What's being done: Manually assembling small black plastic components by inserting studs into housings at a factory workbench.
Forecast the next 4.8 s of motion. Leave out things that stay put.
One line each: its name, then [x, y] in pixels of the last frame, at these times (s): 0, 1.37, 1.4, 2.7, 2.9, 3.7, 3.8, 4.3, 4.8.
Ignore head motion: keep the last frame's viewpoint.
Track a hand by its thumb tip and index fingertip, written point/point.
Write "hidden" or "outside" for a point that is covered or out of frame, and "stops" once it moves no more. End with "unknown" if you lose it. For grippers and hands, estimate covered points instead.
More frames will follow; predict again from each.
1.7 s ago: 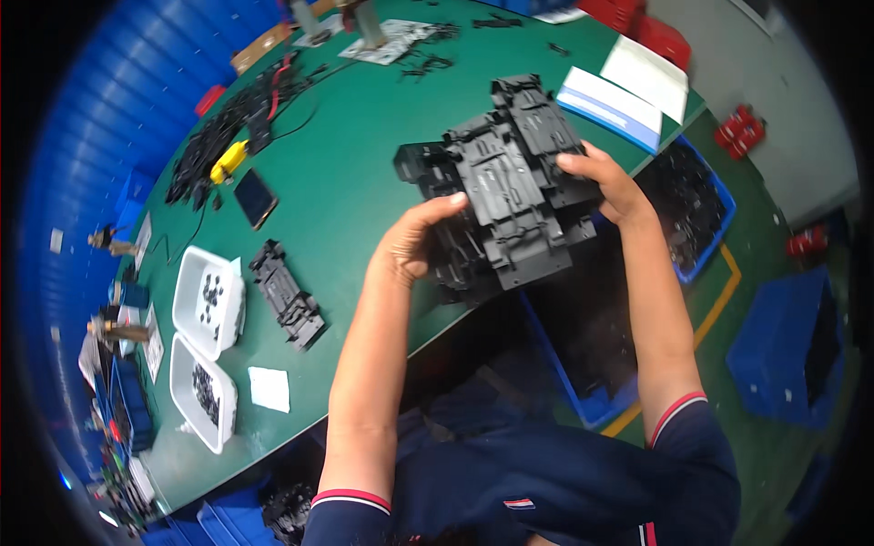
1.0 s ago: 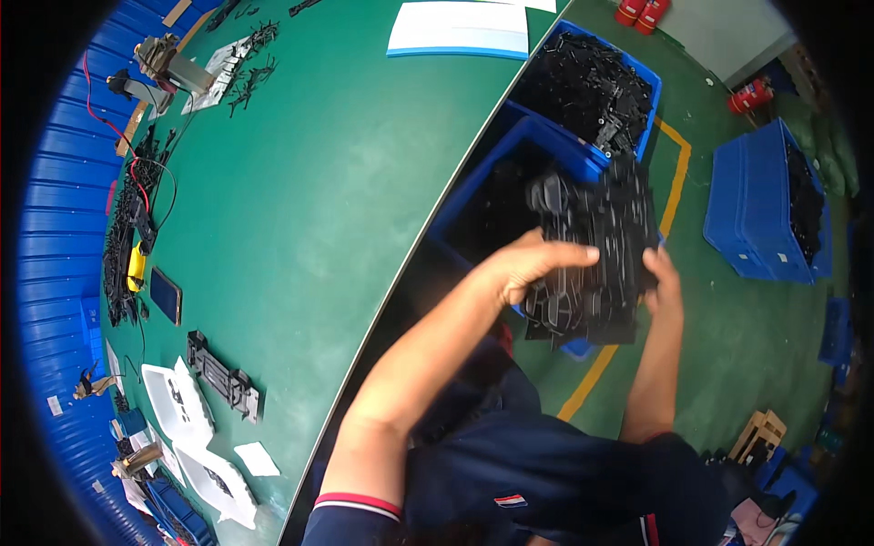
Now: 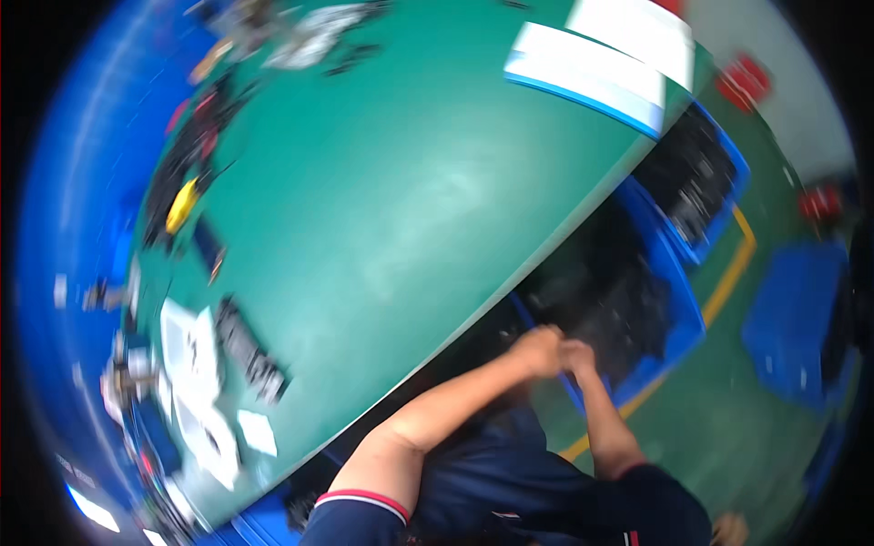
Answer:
black plastic toy car chassis: [251, 349] [317, 195] [340, 171] [193, 455] stops
black plastic toy car chassis: hidden hidden hidden outside outside [283, 544] [283, 541] [290, 527] [282, 493]
left hand: [570, 365]/[558, 346] [315, 502]/[302, 490] [313, 503]/[301, 492] outside outside outside/[270, 525] outside/[269, 521] [283, 535]/[276, 509] [281, 495]/[277, 476]
right hand: [563, 347]/[560, 344] [322, 203]/[308, 141] [342, 176]/[331, 118] [187, 351]/[187, 336] [194, 326]/[196, 318] [212, 288]/[212, 283] [211, 295]/[209, 291] [212, 304]/[211, 298] [225, 402]/[222, 402]

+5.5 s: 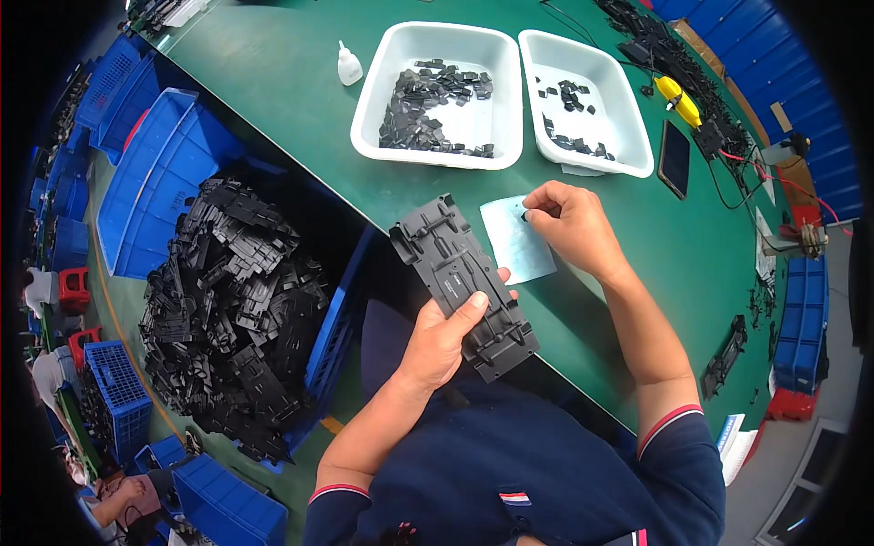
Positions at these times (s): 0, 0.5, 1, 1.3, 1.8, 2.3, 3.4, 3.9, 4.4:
black plastic toy car chassis: [463, 285] [457, 283] [396, 255] [391, 256] [386, 257] [381, 266] [409, 267] [432, 270] [455, 279]
small black plastic stud: [526, 216] [535, 214] [534, 297] [524, 295] [521, 291] [518, 292] hidden hidden hidden
left hand: [482, 294]/[488, 265] [474, 287]/[482, 260] [410, 254]/[407, 209] [409, 262]/[403, 210] [427, 283]/[415, 220] [445, 304]/[428, 235] [436, 274]/[442, 244] [461, 284]/[468, 255] [478, 290]/[483, 260]
right hand: [534, 213]/[532, 205] [549, 216]/[544, 202] [541, 306]/[537, 307] [532, 307]/[525, 307] [533, 300]/[519, 299] [538, 302]/[519, 297] [594, 145]/[603, 143] [616, 163]/[609, 147] [551, 231]/[547, 226]

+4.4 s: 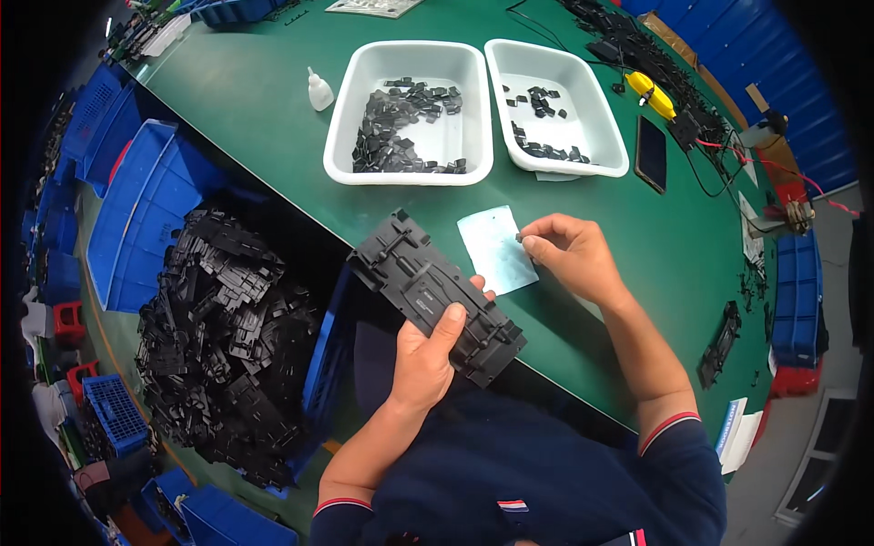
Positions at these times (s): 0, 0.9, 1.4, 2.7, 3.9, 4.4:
black plastic toy car chassis: [436, 298] [436, 299] [380, 284] [368, 267] [384, 296] [394, 301]
small black plastic stud: [519, 238] [513, 224] [503, 321] [472, 338] hidden hidden
left hand: [458, 307]/[462, 276] [457, 304]/[468, 282] [404, 282]/[404, 247] [427, 278]/[415, 230] [401, 300]/[417, 281] [413, 301]/[427, 284]
right hand: [529, 240]/[524, 235] [527, 229]/[522, 215] [511, 326]/[510, 326] [487, 344]/[472, 347] [428, 127]/[425, 116] [426, 119]/[417, 116]

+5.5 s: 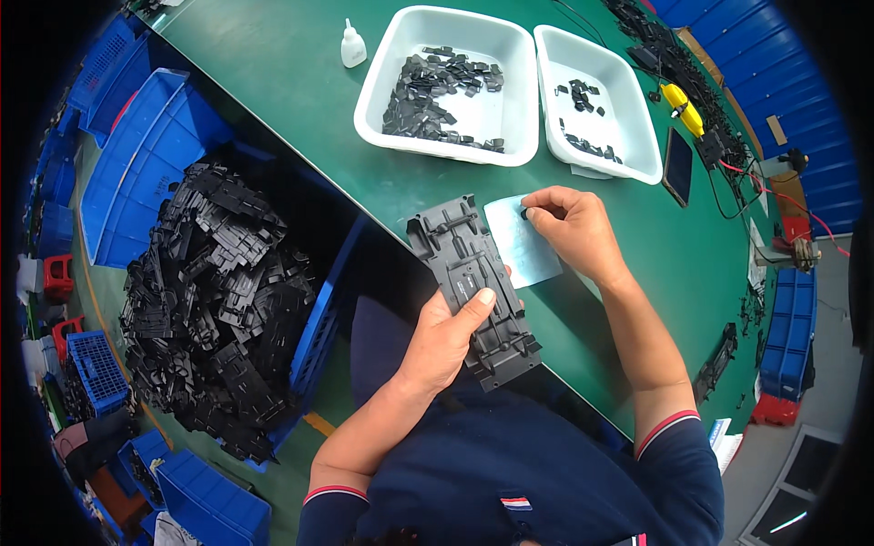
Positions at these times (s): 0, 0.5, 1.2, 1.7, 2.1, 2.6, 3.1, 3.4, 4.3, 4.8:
black plastic toy car chassis: [472, 291] [474, 289] [477, 288] [482, 293] [443, 290] [414, 285] [425, 293] [427, 295] [460, 295] [472, 287]
small black plastic tab: [524, 213] [522, 240] [525, 270] [527, 270] hidden hidden hidden hidden hidden hidden
small black plastic tab: hidden hidden hidden hidden hidden hidden hidden hidden [539, 172] [541, 207]
left hand: [490, 289]/[498, 270] [497, 303]/[504, 274] [510, 328]/[513, 327] [511, 338]/[517, 326] [472, 310]/[481, 282] [441, 305]/[452, 271] [457, 316]/[464, 282] [456, 317]/[463, 285] [482, 305]/[490, 281] [494, 296]/[501, 271]
right hand: [535, 212]/[529, 203] [548, 244]/[539, 235] [535, 281]/[536, 276] [537, 284]/[534, 276] [521, 215]/[514, 190] [464, 116]/[463, 111] [470, 133]/[469, 124] [468, 127]/[466, 123] [546, 172]/[541, 168] [547, 210]/[541, 202]

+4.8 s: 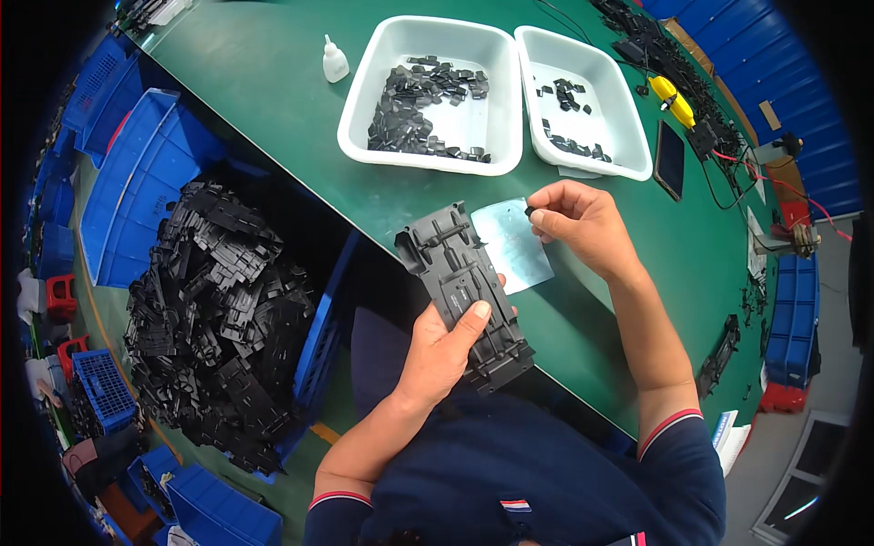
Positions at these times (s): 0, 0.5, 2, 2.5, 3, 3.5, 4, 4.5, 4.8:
black plastic toy car chassis: [464, 295] [464, 295] [454, 289] [457, 294] [457, 295] [417, 282] [446, 285] [704, 291] [706, 307]
small black plastic tab: [530, 212] [522, 212] [465, 330] [459, 337] [456, 343] hidden hidden hidden hidden
left hand: [486, 304]/[492, 277] [486, 297]/[493, 278] [486, 337]/[481, 308] [482, 343]/[479, 330] [477, 344]/[474, 340] [461, 329]/[454, 308] [486, 313]/[502, 273] [577, 347]/[582, 296] [381, 312]/[374, 281]
right hand: [536, 214]/[529, 206] [532, 212]/[526, 206] [488, 336]/[468, 339] [482, 345]/[462, 346] [479, 352]/[462, 348] [443, 318]/[426, 301] [484, 367]/[523, 260] [675, 303]/[710, 280] [700, 307]/[722, 298]

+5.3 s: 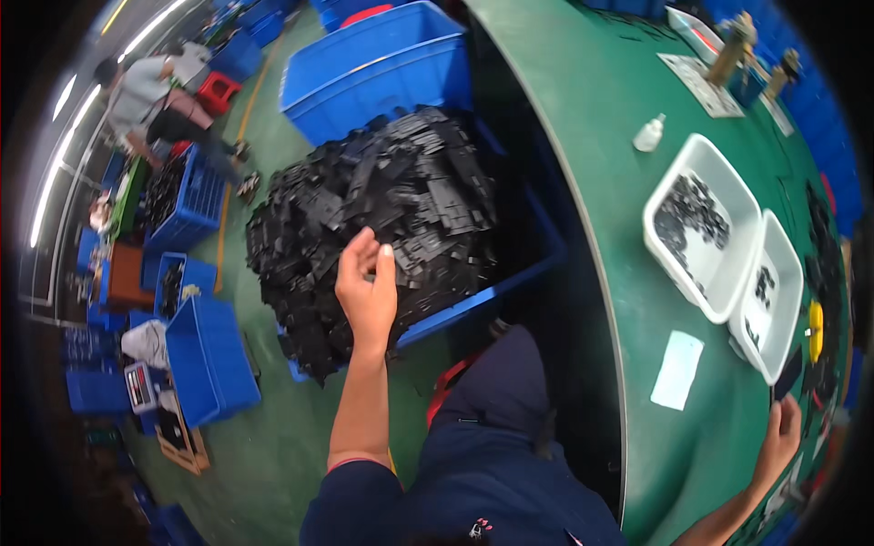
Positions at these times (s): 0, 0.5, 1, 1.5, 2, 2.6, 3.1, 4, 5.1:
black plastic toy car chassis: hidden [374, 172] [375, 178] [621, 340] [627, 364] [622, 362] [626, 368] [634, 374] [634, 374]
small black plastic tab: hidden hidden [718, 247] [726, 355] [719, 365] [706, 348] [699, 359] [699, 360] [689, 354]
left hand: [385, 247]/[370, 232] [386, 174]/[356, 185] [374, 178]/[368, 178] [631, 373]/[628, 335] [638, 397]/[637, 363] [629, 395]/[629, 368] [636, 396]/[636, 372] [643, 400]/[647, 378] [645, 395]/[651, 373]
right hand: [776, 411]/[784, 399] [695, 272]/[700, 262] [718, 258]/[716, 247] [722, 363]/[722, 346] [714, 372]/[721, 356] [707, 352]/[705, 341] [706, 363]/[704, 350] [700, 364]/[703, 354] [694, 357]/[694, 352]

